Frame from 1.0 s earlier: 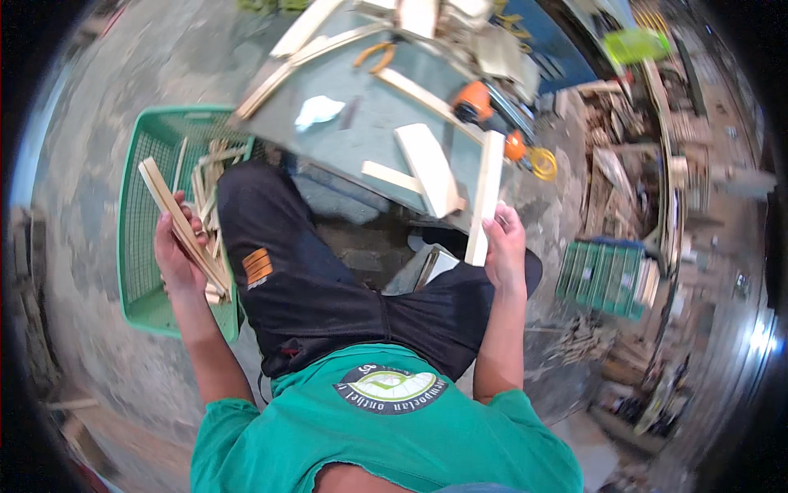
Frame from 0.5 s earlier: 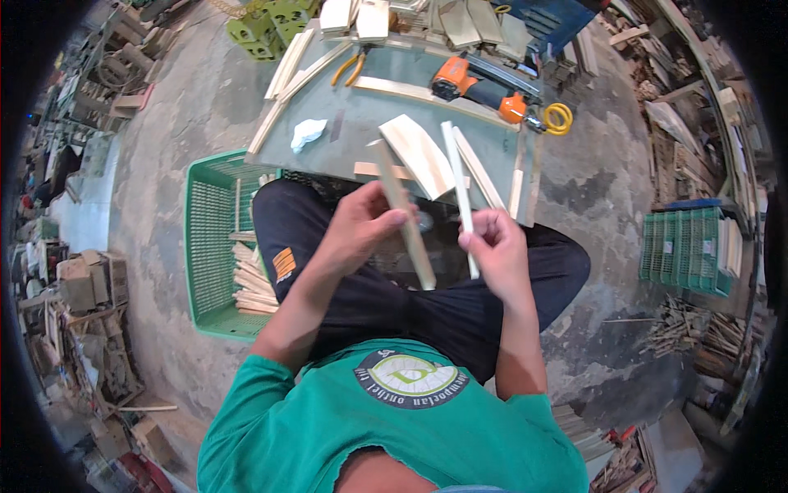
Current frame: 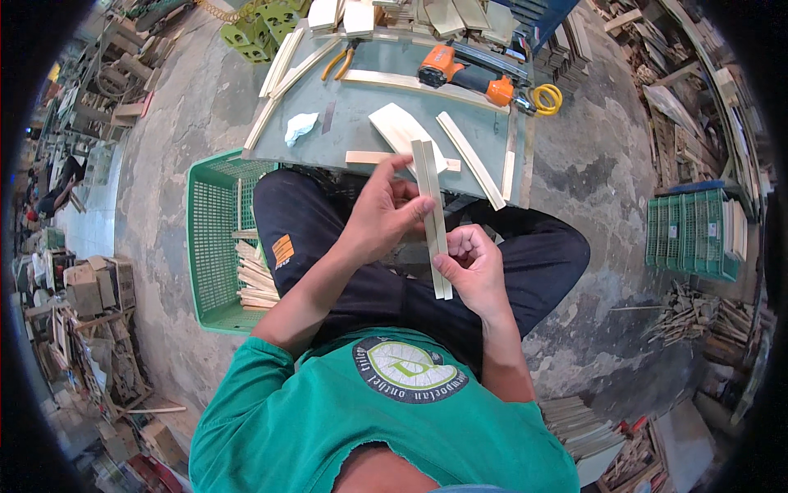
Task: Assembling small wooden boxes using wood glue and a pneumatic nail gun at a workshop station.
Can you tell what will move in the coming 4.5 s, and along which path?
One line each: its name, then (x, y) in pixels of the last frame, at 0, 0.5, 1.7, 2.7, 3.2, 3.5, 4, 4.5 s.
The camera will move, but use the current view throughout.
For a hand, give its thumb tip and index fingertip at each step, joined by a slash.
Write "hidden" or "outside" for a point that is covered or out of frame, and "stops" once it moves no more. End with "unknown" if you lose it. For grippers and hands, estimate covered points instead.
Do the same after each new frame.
pale wooden strip: (472, 159) (472, 159) (472, 159) (461, 169) (461, 160) (465, 160) (419, 208) (427, 216)
pale wooden strip: (438, 219) (426, 231) (398, 226) (472, 145) (476, 157) (474, 157) (431, 185) (436, 214)
pale wooden strip: (428, 219) (419, 232) (390, 229) (379, 238) (374, 242) (384, 242) (372, 224) (379, 221)
left hand: (433, 199)/(426, 172) (421, 192)/(412, 154) (375, 179)/(366, 157) (403, 171)/(402, 167) (396, 179)/(398, 176) (411, 182)/(413, 178) (417, 168)/(405, 131) (433, 163)/(424, 129)
right hand: (433, 256)/(445, 243) (426, 264)/(437, 251) (423, 280)/(424, 259) (460, 191)/(475, 189) (452, 173)/(462, 177) (442, 174)/(456, 178) (424, 255)/(439, 240) (435, 281)/(445, 263)

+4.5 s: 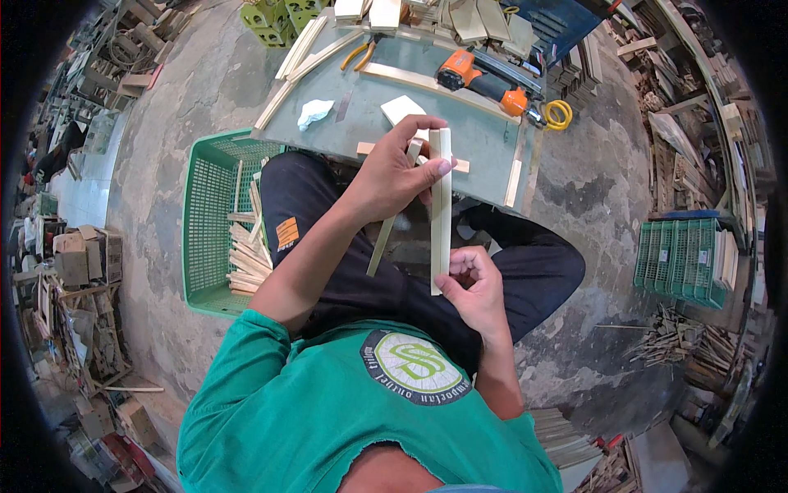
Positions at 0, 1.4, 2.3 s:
pale wooden strip: (436, 212) (388, 216) (346, 172)
pale wooden strip: (446, 211) (406, 211) (374, 162)
pale wooden strip: (390, 212) (363, 223) hidden
left hand: (451, 161)/(443, 128) (383, 150)/(373, 134) (233, 256)/(225, 260)
right hand: (436, 277)/(448, 260) (423, 272)/(432, 252) (380, 218)/(396, 208)

